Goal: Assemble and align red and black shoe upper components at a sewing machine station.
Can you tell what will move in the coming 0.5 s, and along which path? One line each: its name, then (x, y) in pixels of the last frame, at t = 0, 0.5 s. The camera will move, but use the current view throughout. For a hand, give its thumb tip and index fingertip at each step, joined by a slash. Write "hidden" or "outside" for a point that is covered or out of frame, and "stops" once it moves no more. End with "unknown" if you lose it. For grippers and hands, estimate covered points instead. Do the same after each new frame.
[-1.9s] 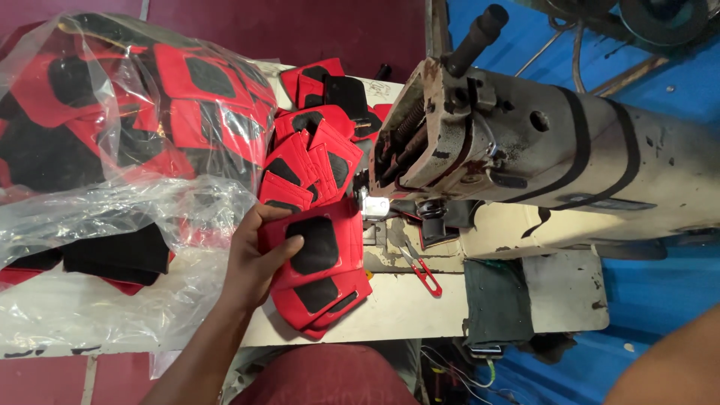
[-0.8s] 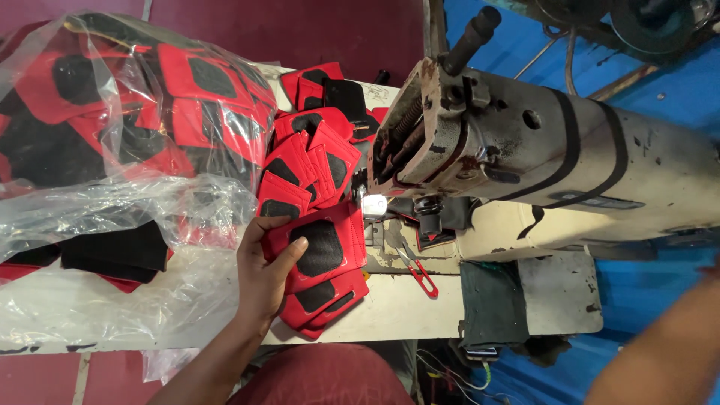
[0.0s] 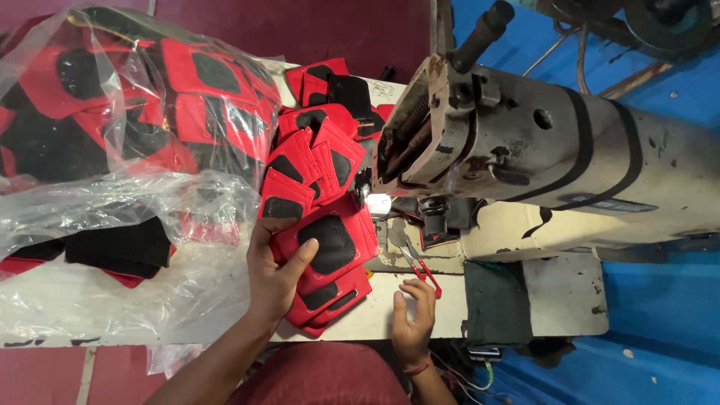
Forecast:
red shoe upper piece with black patch and black backing: (328, 242) (328, 226)
left hand: (313, 244)/(294, 224) (315, 224)/(294, 208)
right hand: (399, 295)/(403, 288) (566, 264)/(602, 262)

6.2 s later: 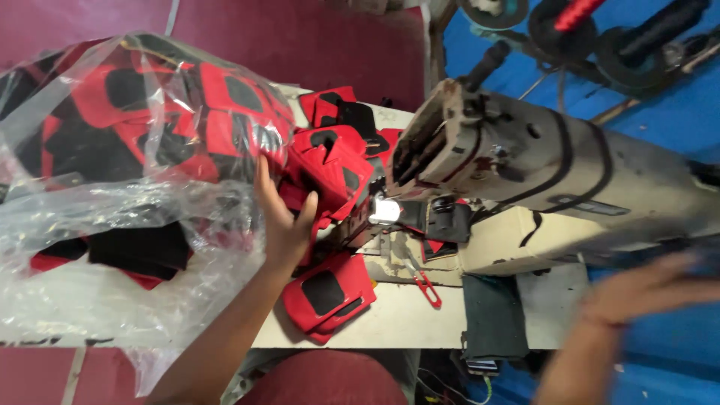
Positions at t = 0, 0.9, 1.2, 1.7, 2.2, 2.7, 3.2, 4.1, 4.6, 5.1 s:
red shoe upper piece with black patch and black backing: (306, 194) (308, 202) (311, 190) (311, 170) (329, 161) stops
red shoe upper piece with black mesh patch: (323, 291) (323, 291) (323, 291) (323, 291) (320, 292) (333, 281) (324, 288) (315, 251) (319, 221) (330, 203)
left hand: (314, 195)/(263, 164) (312, 236)/(319, 217) (315, 213)/(321, 197) (313, 214)/(324, 198) (285, 264)/(294, 248) (272, 266)/(295, 253) (313, 293)/(306, 266) (338, 274)/(346, 255) (334, 239)/(340, 237) (343, 222)/(345, 222)

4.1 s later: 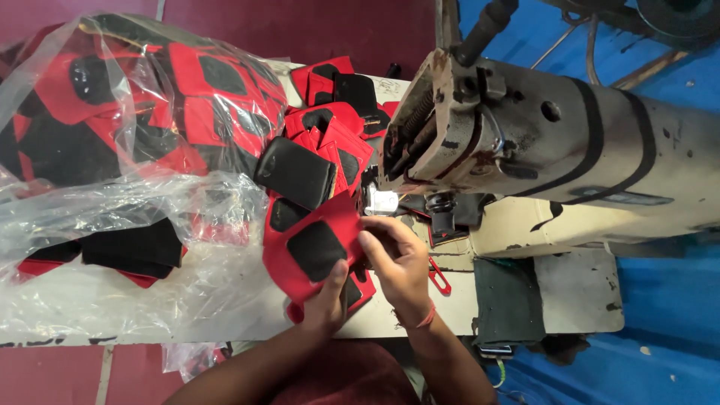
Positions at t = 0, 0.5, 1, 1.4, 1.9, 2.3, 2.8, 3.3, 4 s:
red shoe upper piece with black mesh patch: (316, 250) (317, 218) (329, 196) (325, 198) (328, 194) (328, 185) stops
red-handled thread snips: (438, 277) (438, 277) (438, 277) (438, 277) (435, 264) (438, 265) (351, 236) (338, 228) (418, 258)
left hand: (346, 267)/(355, 245) (341, 231)/(347, 229) (350, 212)/(352, 212) (346, 215)/(344, 216) (348, 207)/(351, 208) (350, 217)/(347, 204) (334, 207)/(334, 179) (329, 207)/(328, 177) (309, 186)/(305, 164)
right hand: (363, 239)/(364, 225) (375, 247)/(373, 226) (377, 248)/(376, 214) (381, 263)/(383, 237) (431, 272)/(447, 258) (430, 274)/(434, 272) (350, 245)/(338, 245) (334, 223)/(330, 227) (416, 267)/(427, 250)

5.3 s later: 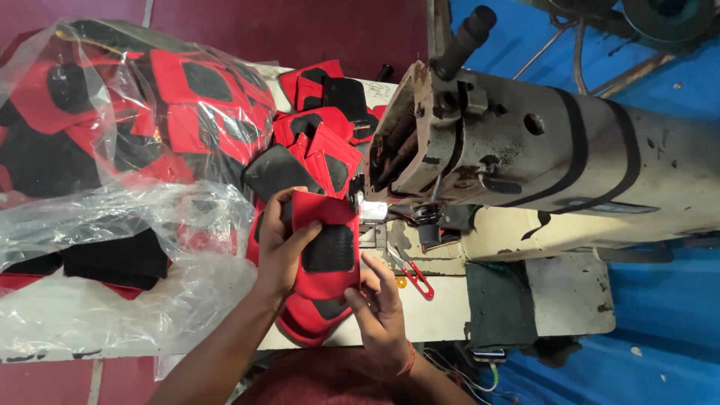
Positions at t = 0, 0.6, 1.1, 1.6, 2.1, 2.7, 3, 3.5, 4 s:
red shoe upper piece with black mesh patch: (327, 246) (336, 238) (395, 227) (398, 229) (393, 214) (373, 191) (363, 168) (360, 164) (356, 157)
left hand: (318, 225)/(305, 193) (318, 213)/(304, 189) (362, 251)/(355, 227) (362, 256)/(353, 227) (353, 241)/(352, 219) (348, 209)/(350, 191) (347, 192)/(347, 169) (352, 184)/(361, 186) (352, 187)/(356, 192)
right hand: (350, 295)/(361, 257) (367, 273)/(371, 238) (429, 242)/(441, 213) (429, 240)/(441, 211) (429, 218)/(438, 194) (419, 198)/(422, 183) (425, 186)/(426, 174) (421, 195)/(428, 174) (421, 201)/(435, 181)

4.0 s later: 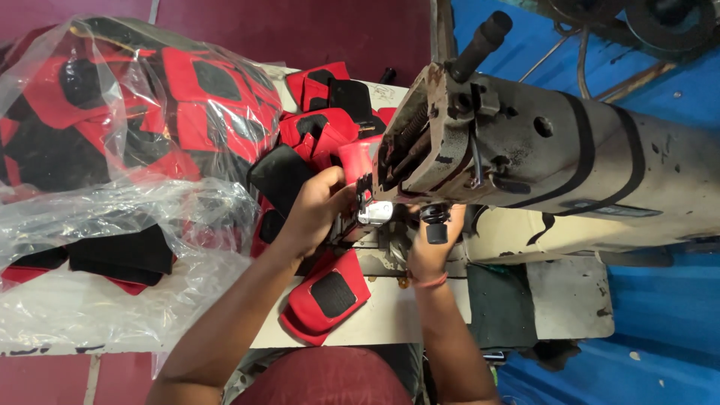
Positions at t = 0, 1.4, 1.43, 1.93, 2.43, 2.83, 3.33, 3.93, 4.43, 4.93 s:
red shoe upper piece with black mesh patch: (360, 161) (311, 241) (311, 241) (312, 247) (313, 248) (317, 252) (320, 234) (318, 205) stops
left hand: (356, 191)/(359, 195) (331, 260)/(330, 245) (331, 261)/(327, 242) (309, 260)/(300, 234) (312, 261)/(304, 239) (316, 264)/(312, 249) (320, 248)/(317, 241) (317, 219)/(314, 213) (289, 213)/(280, 183) (280, 212)/(277, 191)
right hand: (424, 205)/(437, 186) (369, 269)/(376, 240) (365, 266)/(373, 235) (475, 265)/(487, 249) outside (495, 291)/(507, 280) (397, 295)/(401, 285) (395, 291)/(398, 282) (393, 290)/(397, 282) (389, 293)/(391, 285)

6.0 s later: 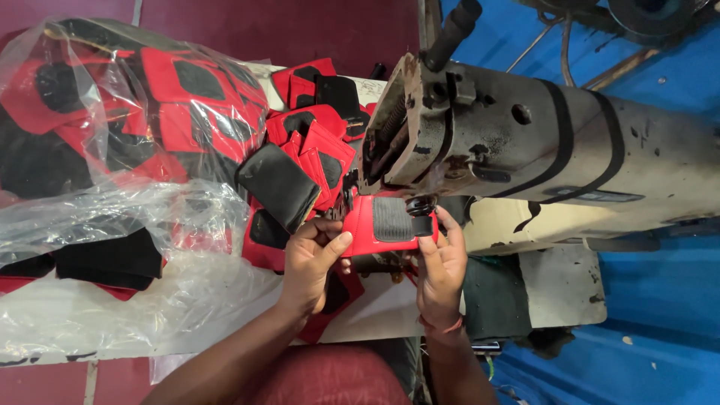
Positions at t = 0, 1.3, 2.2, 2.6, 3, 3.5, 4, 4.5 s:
red shoe upper piece with black mesh patch: (393, 222) (354, 168) (326, 161) (322, 159) (313, 167) (310, 162) (312, 167) (297, 245)
left hand: (346, 239)/(343, 230) (338, 201)/(334, 190) (332, 197)/(337, 192) (331, 197)/(337, 198) (328, 200)/(334, 201) (327, 196)/(333, 197) (306, 198)/(307, 170) (309, 266)/(290, 233)
right hand: (427, 238)/(436, 209) (423, 181)/(431, 161) (367, 264)/(371, 245) (352, 282)/(352, 267) (351, 280)/(348, 271) (619, 262)/(623, 261) (663, 264)/(709, 262) (342, 265)/(360, 227)

